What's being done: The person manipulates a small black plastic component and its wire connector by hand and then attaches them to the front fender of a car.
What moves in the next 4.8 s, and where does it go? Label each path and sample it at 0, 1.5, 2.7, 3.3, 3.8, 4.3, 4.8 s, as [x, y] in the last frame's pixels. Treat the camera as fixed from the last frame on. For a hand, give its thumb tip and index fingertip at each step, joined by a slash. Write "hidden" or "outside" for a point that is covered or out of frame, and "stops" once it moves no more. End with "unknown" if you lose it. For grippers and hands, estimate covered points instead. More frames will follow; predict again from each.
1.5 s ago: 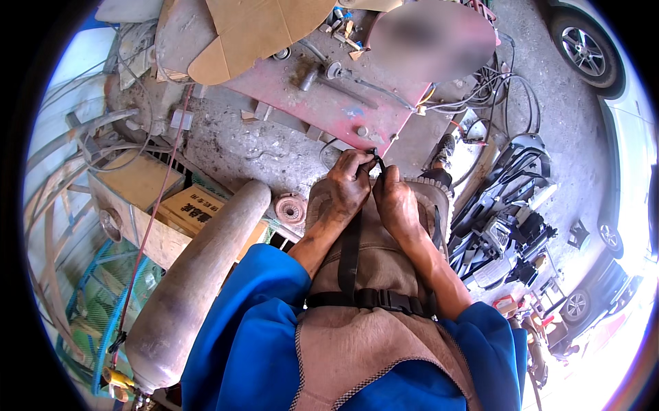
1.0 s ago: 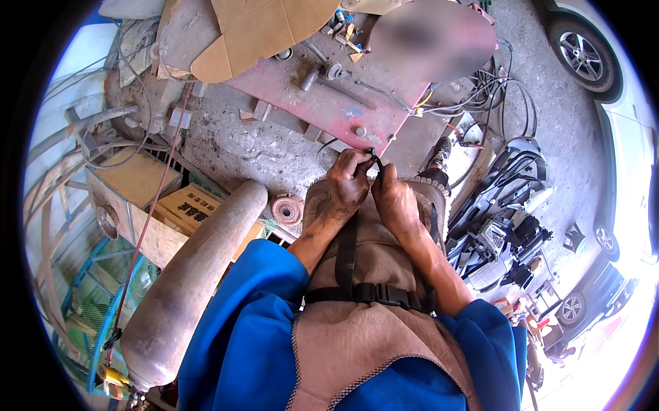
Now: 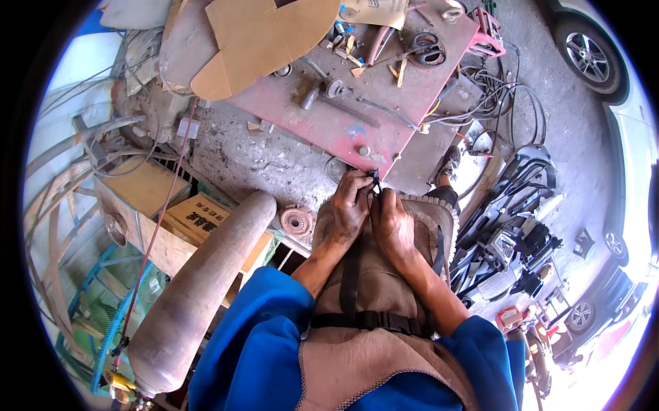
small black plastic component: [373, 176] [374, 181] [392, 310] [405, 294] [403, 311] [416, 330] [413, 327]
yellow and black utility knife: [379, 192] [380, 197] [398, 290] [403, 283] [410, 311] [418, 321] [413, 321]
left hand: [366, 184]/[368, 179] [364, 190]/[369, 185] [410, 320]/[402, 298] [416, 308]/[407, 276] [408, 333]/[411, 295] [418, 350]/[429, 313] [418, 343]/[420, 312]
right hand: [375, 203]/[384, 199] [374, 210]/[384, 208] [384, 275]/[404, 265] [387, 283]/[404, 273] [393, 327]/[403, 300] [396, 323]/[411, 305] [389, 320]/[412, 307]

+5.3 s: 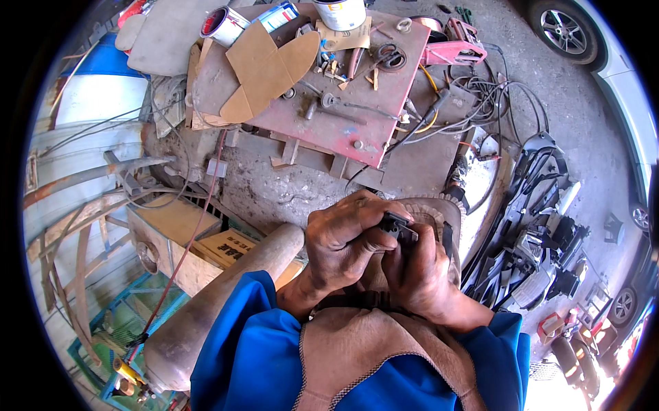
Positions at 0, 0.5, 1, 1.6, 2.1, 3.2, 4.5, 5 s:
small black plastic component: [392, 223] [391, 216] [387, 226] [397, 248] [405, 233] [414, 240] [423, 233] [427, 244]
yellow and black utility knife: [408, 242] [404, 234] [403, 241] [410, 261] [414, 248] [429, 260] [429, 244] [431, 261]
left hand: [399, 237]/[397, 213] [396, 228]/[394, 210] [393, 238]/[392, 214] [404, 263]/[404, 235] [410, 249]/[409, 223] [413, 257]/[415, 229] [431, 248]/[429, 217] [431, 261]/[434, 229]
right hand: [383, 248]/[401, 227] [383, 240]/[401, 223] [393, 243]/[404, 227] [391, 255]/[406, 241] [398, 246]/[411, 230] [401, 264]/[420, 241] [415, 243]/[433, 232] [408, 256]/[428, 245]

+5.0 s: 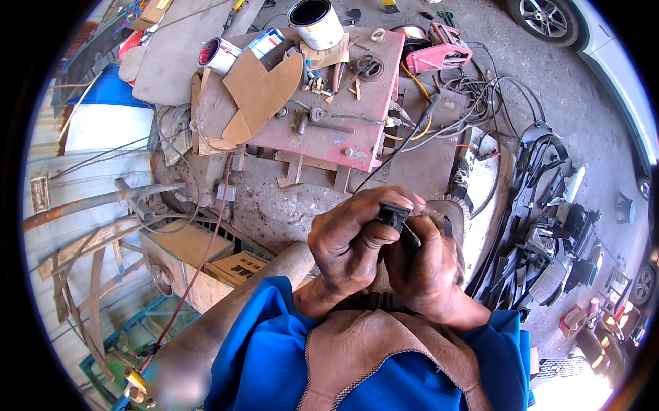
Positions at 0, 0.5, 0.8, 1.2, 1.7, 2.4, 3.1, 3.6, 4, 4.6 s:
small black plastic component: [392, 215] [392, 213] [396, 206] [391, 201] [393, 203] [397, 211] [407, 197] [420, 182] [447, 158] [459, 169]
yellow and black utility knife: [410, 239] [407, 234] [410, 226] [425, 226] [415, 225] [412, 233] [418, 239] [438, 222] [459, 200] [484, 201]
left hand: [396, 230]/[399, 201] [402, 224]/[399, 205] [401, 220]/[394, 196] [399, 217]/[395, 193] [398, 215]/[399, 195] [403, 225]/[402, 203] [412, 211]/[412, 188] [421, 188]/[417, 179] [450, 163]/[445, 160] [447, 171]/[455, 167]
right hand: [389, 238]/[402, 222] [391, 236]/[406, 214] [419, 229]/[424, 211] [411, 237]/[422, 221] [398, 241]/[408, 214] [389, 243]/[405, 218] [404, 234]/[404, 214] [426, 223]/[434, 218] [448, 212]/[459, 208] [466, 200]/[487, 179]

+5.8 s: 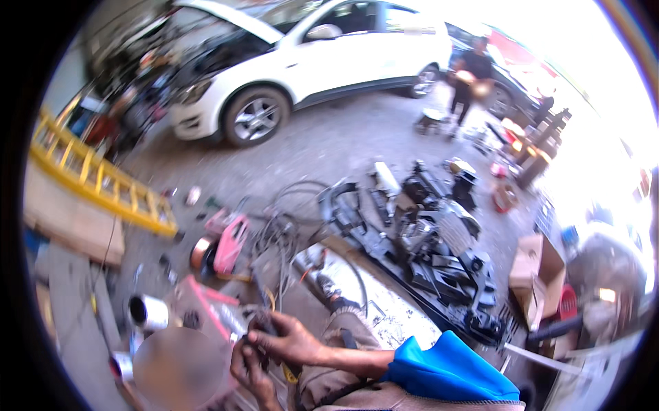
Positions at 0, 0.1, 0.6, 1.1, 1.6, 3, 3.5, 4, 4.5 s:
small black plastic component: [250, 342] [257, 331] [269, 324] [301, 298] [306, 288] [259, 311] [233, 324] [222, 344] [224, 350]
yellow and black utility knife: [274, 344] [285, 338] [295, 332] [323, 312] [324, 296] [282, 325] [254, 323] [264, 351] [276, 357]
left hand: [244, 347]/[253, 336] [252, 338]/[261, 330] [262, 329]/[274, 324] [294, 302]/[299, 297] [305, 289]/[307, 287] [253, 317]/[262, 316] [227, 333]/[237, 338] [210, 344]/[227, 357] [215, 350]/[229, 358]
right hand: [252, 334]/[252, 328] [264, 330]/[261, 322] [279, 330]/[270, 313] [309, 300]/[300, 284] [303, 296]/[297, 281] [264, 312]/[259, 306] [241, 330]/[236, 316] [245, 349]/[237, 339] [252, 354]/[232, 348]

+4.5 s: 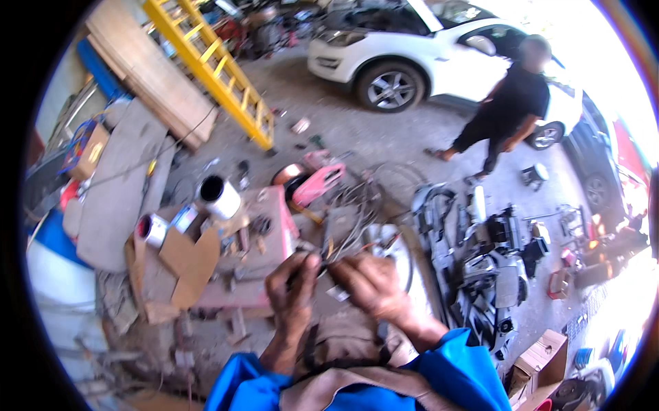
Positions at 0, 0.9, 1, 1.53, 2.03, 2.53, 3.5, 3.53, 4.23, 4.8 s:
small black plastic component: [318, 263] [307, 254] [303, 256] [300, 267] [324, 267] [319, 281] [318, 276] [316, 275] [296, 269] [296, 271]
yellow and black utility knife: [360, 293] [356, 310] [356, 311] [358, 307] [363, 292] [340, 307] [333, 300] [332, 302] [325, 301] [323, 305]
left hand: [312, 258]/[314, 273] [303, 257]/[308, 266] [296, 259]/[302, 271] [283, 269]/[302, 263] [316, 276]/[327, 259] [323, 293]/[320, 272] [318, 286]/[319, 267] [315, 285]/[318, 267] [292, 290]/[302, 263] [294, 291]/[292, 263]
right hand: [345, 279]/[337, 263] [346, 275]/[344, 283] [346, 277]/[344, 283] [340, 287]/[346, 282] [366, 279]/[356, 272] [340, 294]/[335, 295] [329, 289]/[329, 288] [330, 287]/[328, 287] [333, 272]/[322, 283] [332, 275]/[320, 284]

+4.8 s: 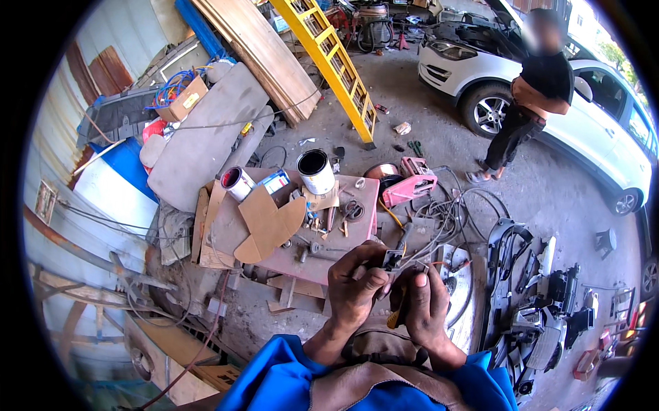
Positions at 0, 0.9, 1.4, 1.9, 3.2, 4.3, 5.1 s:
small black plastic component: [389, 260] [364, 244] [359, 244] [340, 266] [327, 267] [309, 268] [323, 279]
yellow and black utility knife: [398, 300] [397, 304] [391, 311] [407, 296] [381, 306] [373, 302] [377, 310]
left hand: [383, 277]/[386, 252] [345, 251]/[381, 249] [336, 248]/[372, 244] [326, 265]/[342, 254] [345, 267]/[331, 243] [320, 274]/[308, 257] [322, 289]/[332, 266]
right hand: [419, 274]/[402, 279] [411, 279]/[396, 285] [406, 289]/[392, 297] [420, 260]/[405, 270] [379, 278]/[373, 283] [372, 276]/[366, 280] [375, 286]/[368, 289]

